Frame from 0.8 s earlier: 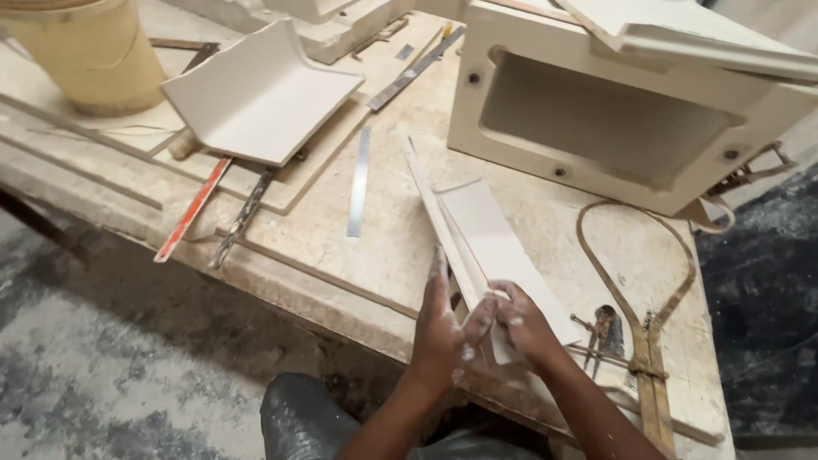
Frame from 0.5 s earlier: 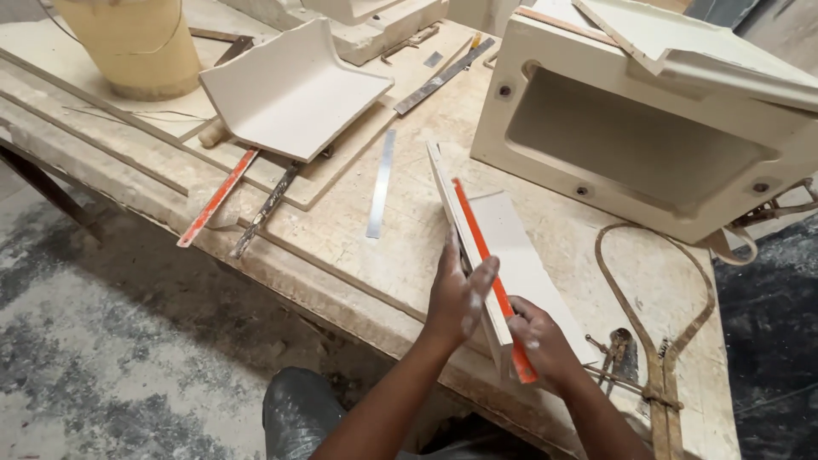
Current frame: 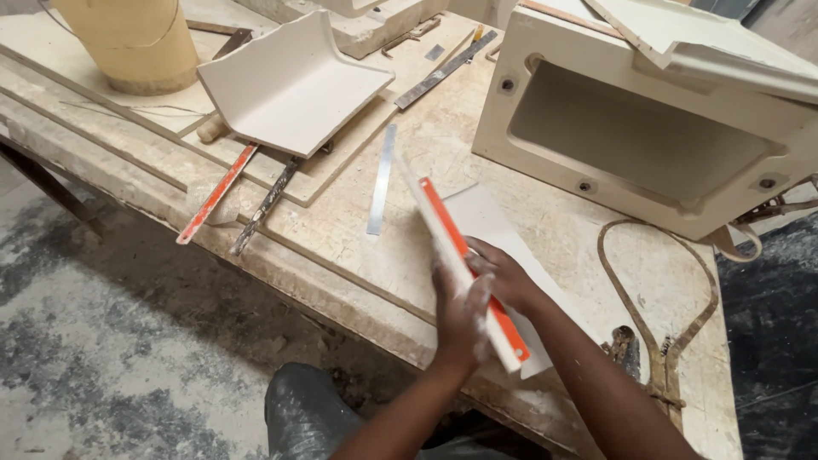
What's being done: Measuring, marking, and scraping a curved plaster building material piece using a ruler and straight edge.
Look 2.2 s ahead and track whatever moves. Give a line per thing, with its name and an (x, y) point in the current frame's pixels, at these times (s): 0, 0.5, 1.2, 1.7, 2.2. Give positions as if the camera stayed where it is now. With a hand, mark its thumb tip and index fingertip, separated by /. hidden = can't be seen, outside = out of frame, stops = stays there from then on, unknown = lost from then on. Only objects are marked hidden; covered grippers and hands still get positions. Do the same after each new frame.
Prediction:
curved white plaster piece: (492, 268) (465, 286) (491, 253) (489, 246) (489, 246)
orange hacksaw blade: (473, 268) (461, 276) (482, 257) (460, 261) (481, 299)
left hand: (481, 281)/(440, 250) (406, 293)/(405, 288) (429, 295)/(430, 307) (385, 207)/(383, 205) (388, 220)/(386, 215)
right hand: (467, 261)/(466, 238) (427, 230)/(425, 202) (444, 227)/(437, 203) (425, 242)/(412, 219) (460, 301)/(446, 277)

